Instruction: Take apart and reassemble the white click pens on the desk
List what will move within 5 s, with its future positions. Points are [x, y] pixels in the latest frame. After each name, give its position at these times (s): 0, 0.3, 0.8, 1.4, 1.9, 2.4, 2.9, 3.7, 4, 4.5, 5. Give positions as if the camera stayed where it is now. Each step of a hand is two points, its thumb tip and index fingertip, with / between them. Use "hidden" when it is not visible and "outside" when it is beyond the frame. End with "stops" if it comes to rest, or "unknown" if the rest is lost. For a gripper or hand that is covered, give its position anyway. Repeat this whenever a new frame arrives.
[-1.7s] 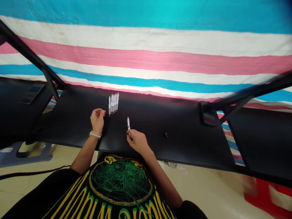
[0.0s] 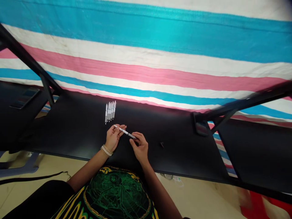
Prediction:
white click pen: [125, 132] [125, 132] [125, 132] [122, 130] [125, 132] [123, 132] [122, 132] [122, 132] [122, 132] [111, 142] [100, 134]
left hand: [119, 126]/[119, 126] [119, 126]/[119, 126] [119, 126]/[120, 126] [117, 124]/[117, 125] [119, 125]/[120, 125] [117, 124]/[118, 125] [117, 124]/[117, 124] [117, 124]/[118, 125] [118, 125]/[119, 125] [108, 126]/[110, 128] [95, 119]/[100, 119]

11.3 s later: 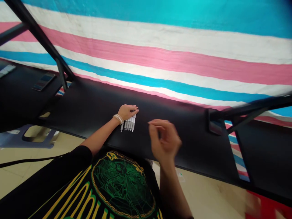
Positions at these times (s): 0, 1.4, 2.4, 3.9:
white click pen: [123, 122] [127, 121] [129, 123] [129, 123]
white click pen: [134, 122] [137, 123] [146, 125] [142, 125]
bunch of white click pens: [129, 121] [132, 122] [134, 124] [134, 124]
left hand: [138, 110]/[139, 110] [129, 135]/[132, 119] [131, 134]/[133, 120] [128, 134]/[129, 122]
right hand: [146, 126]/[145, 122] [133, 134]/[133, 124] [144, 134]/[142, 132] [140, 134]/[139, 132]

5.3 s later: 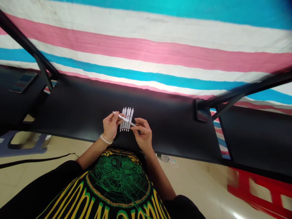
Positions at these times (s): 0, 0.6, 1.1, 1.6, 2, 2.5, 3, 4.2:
white click pen: [125, 119] [124, 119] [118, 115] [122, 118] [120, 117] [126, 121] stops
right hand: [132, 127]/[132, 123] [132, 127]/[132, 123] [138, 127]/[134, 122] [132, 126]/[126, 121] [135, 126]/[128, 121] [133, 127]/[133, 117] [133, 126]/[132, 122] [133, 127]/[135, 122]

